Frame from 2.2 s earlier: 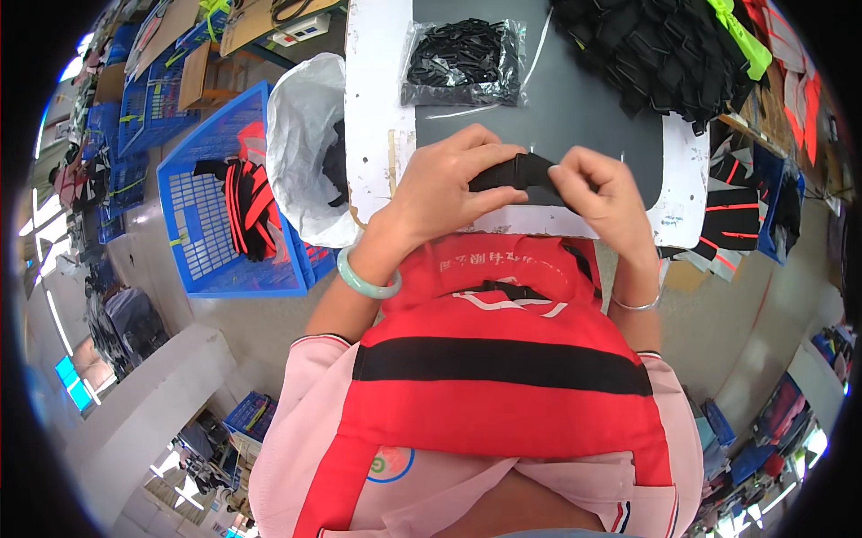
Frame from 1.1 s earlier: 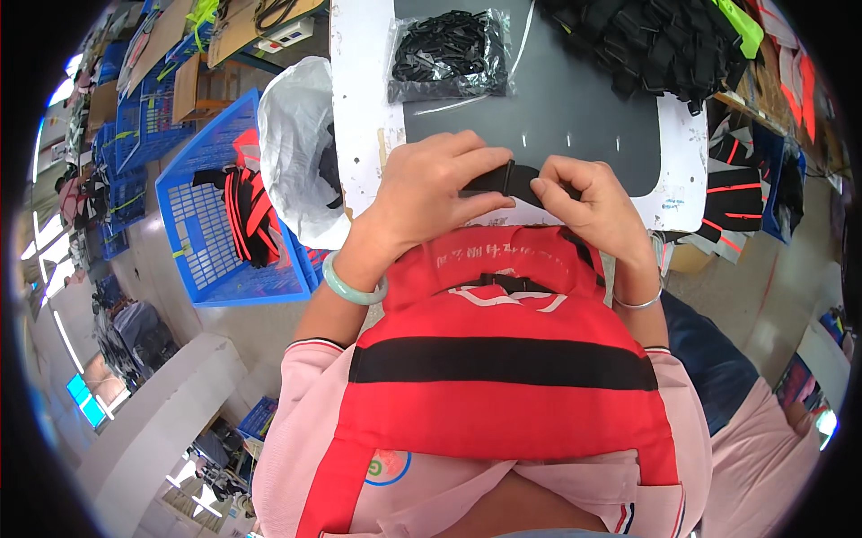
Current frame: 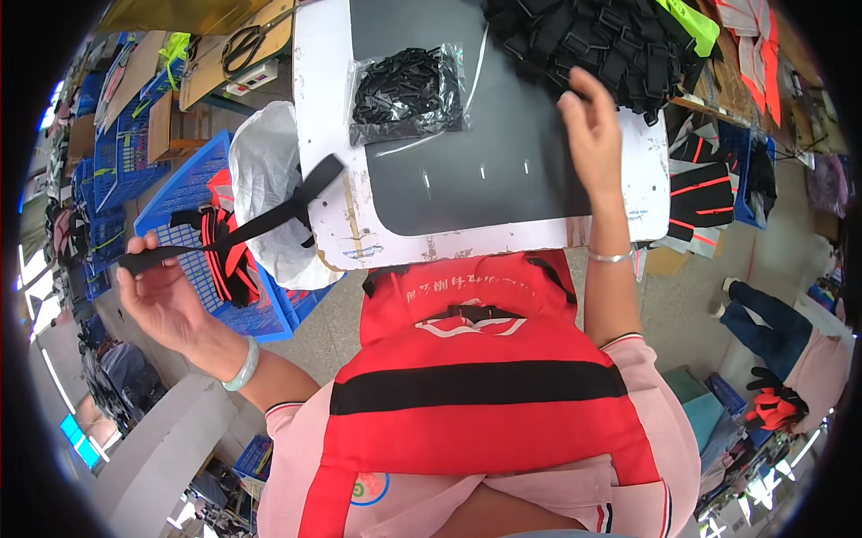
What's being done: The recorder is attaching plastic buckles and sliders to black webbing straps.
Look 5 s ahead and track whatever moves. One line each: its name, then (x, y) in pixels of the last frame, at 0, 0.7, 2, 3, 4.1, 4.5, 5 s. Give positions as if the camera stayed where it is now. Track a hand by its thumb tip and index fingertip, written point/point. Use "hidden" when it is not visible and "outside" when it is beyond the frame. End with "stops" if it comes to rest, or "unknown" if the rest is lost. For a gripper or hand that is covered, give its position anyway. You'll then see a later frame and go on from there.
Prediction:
black webbing strap: hidden (515, 111) (461, 204) (460, 252) (458, 246) (469, 252) (477, 240)
left hand: (121, 273)/(131, 247) (470, 178)/(486, 180) (420, 100)/(412, 96) (457, 168)/(463, 167) (448, 182)/(444, 175) (431, 185)/(475, 166) (466, 226)/(470, 183)
right hand: (567, 98)/(576, 76) (475, 215)/(477, 204) (503, 179)/(510, 185) (475, 184)/(476, 183) (478, 195)/(483, 176) (466, 189)/(461, 200) (499, 199)/(481, 200)

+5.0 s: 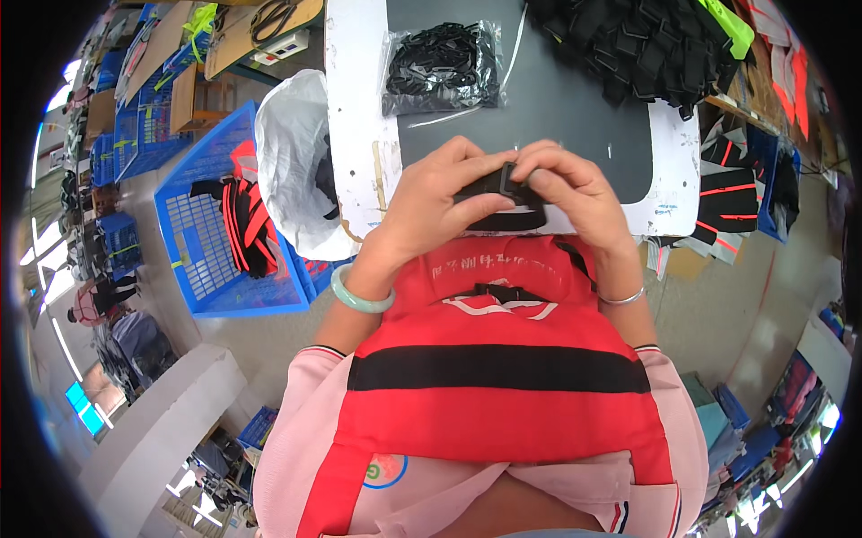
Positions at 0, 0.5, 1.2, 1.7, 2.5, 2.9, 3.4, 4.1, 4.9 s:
black webbing strap: (512, 218) (534, 183) (499, 210) (326, 212) hidden hidden hidden hidden hidden
black webbing strap: hidden hidden hidden hidden hidden (594, 58) (462, 164) (478, 207) (486, 231)
left hand: (502, 202)/(509, 159) (492, 203)/(499, 167) (498, 182)/(485, 178) (168, 210)/(178, 184) (536, 73)/(514, 46) (545, 141)/(533, 135) (299, 149)/(305, 146) (475, 86)/(472, 86) (489, 140)/(477, 143)
right hand: (538, 177)/(519, 177) (593, 143)/(592, 160) (498, 158)/(506, 163) (534, 162)/(535, 144) (561, 109)/(541, 104) (595, 105)/(564, 98) (675, 125)/(657, 129) (526, 130)/(524, 155) (516, 154)/(525, 160)

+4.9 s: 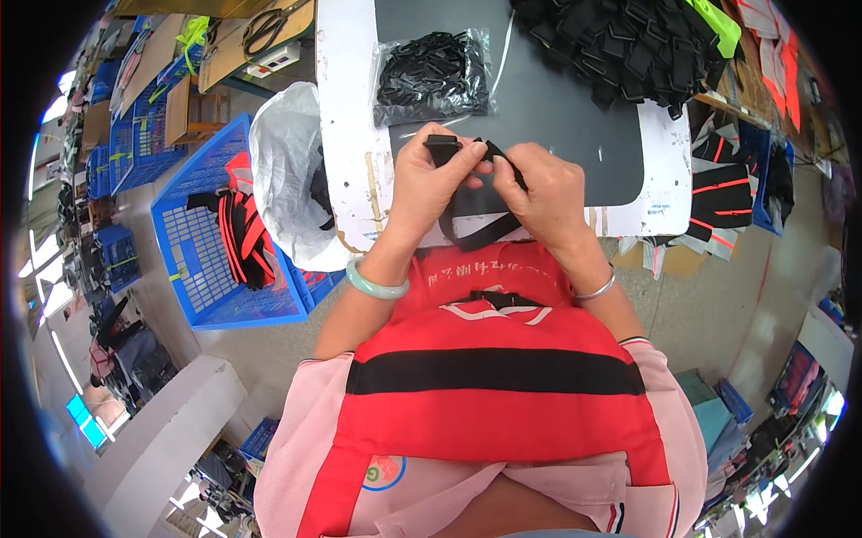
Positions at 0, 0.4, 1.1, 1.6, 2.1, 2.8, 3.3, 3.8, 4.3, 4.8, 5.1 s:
black webbing strap: (478, 238) (478, 237) (475, 233) (475, 235) (479, 222) (483, 236) (485, 236) (474, 231) (488, 235) (493, 238) (488, 221)
small black plastic buckle: (482, 145) (478, 164) (477, 171) hidden hidden hidden hidden hidden hidden hidden hidden
left hand: (478, 148)/(467, 151) (467, 167)/(469, 152) (474, 185)/(478, 163) (481, 173)/(481, 164) (476, 178)/(474, 171) (439, 147)/(462, 118) (435, 158)/(455, 136) (478, 178)/(487, 176) (452, 166)/(464, 147) (460, 167)/(470, 149) (476, 169)/(483, 156)
right hand: (505, 160)/(514, 166) (499, 177)/(507, 178) (497, 179)/(501, 180) (498, 167)/(502, 161) (505, 185)/(514, 172) (515, 171)/(514, 188) (524, 170)/(521, 183) (485, 198)/(472, 176) (515, 179)/(517, 203) (514, 182)/(515, 208) (516, 187)/(496, 204)

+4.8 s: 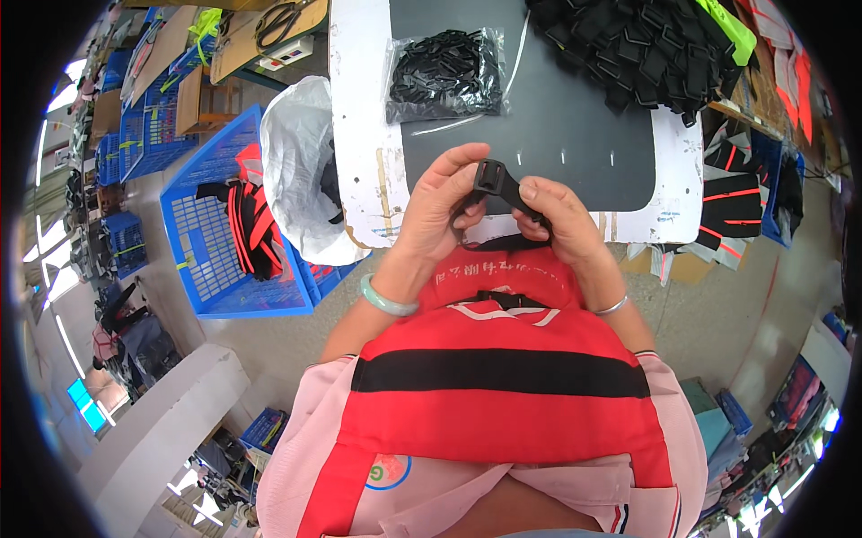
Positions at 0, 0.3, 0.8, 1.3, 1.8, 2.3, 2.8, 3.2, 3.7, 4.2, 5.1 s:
black webbing strap: (501, 239) (497, 222) (519, 224) (550, 197) (523, 196) (514, 216) (488, 205) (291, 223) hidden hidden hidden
black webbing strap: hidden hidden hidden hidden hidden hidden hidden hidden hidden (568, 108) (495, 202)
left hand: (470, 168)/(481, 149) (486, 170)/(494, 157) (519, 229)/(523, 186) (500, 230)/(495, 190) (506, 217)/(506, 181) (508, 228)/(509, 190) (477, 193)/(481, 198) (146, 251)/(157, 239) (365, 152)/(358, 146) (508, 193)/(513, 193) (458, 88)/(447, 70)
right hand: (525, 184)/(524, 210) (526, 189)/(506, 206) (544, 179)/(512, 172) (677, 184)/(654, 172) (544, 181)/(555, 195) (532, 203)/(538, 219) (474, 215)/(493, 179) (556, 134)/(555, 114) (595, 48)/(577, 36) (580, 139)/(549, 133) (576, 147)/(561, 167)

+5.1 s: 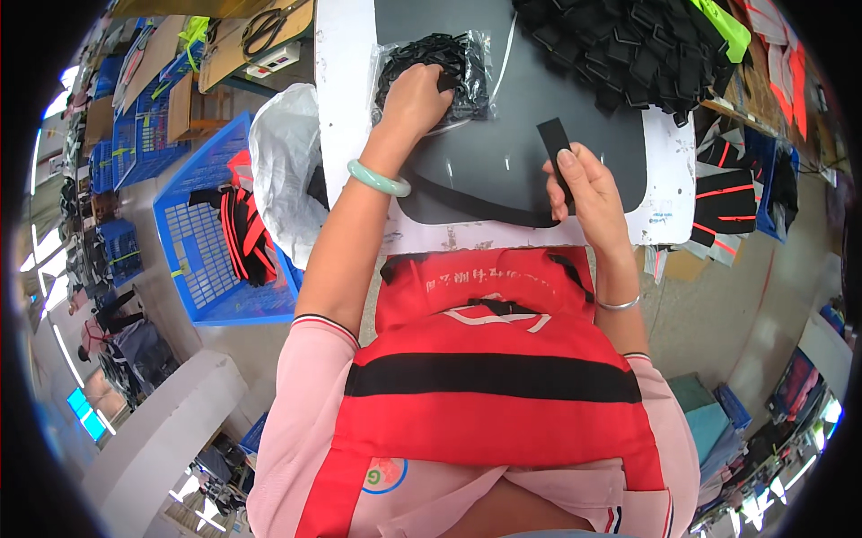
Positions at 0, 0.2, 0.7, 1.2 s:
black webbing strap: (485, 208) (473, 212) (469, 244) (472, 242)
left hand: (447, 93)/(436, 75) (448, 85)/(442, 86) (467, 139)/(458, 142) (467, 158)/(463, 147)
right hand: (565, 152)/(551, 173) (527, 146)/(529, 165) (490, 161)/(509, 172) (493, 170)/(507, 178)

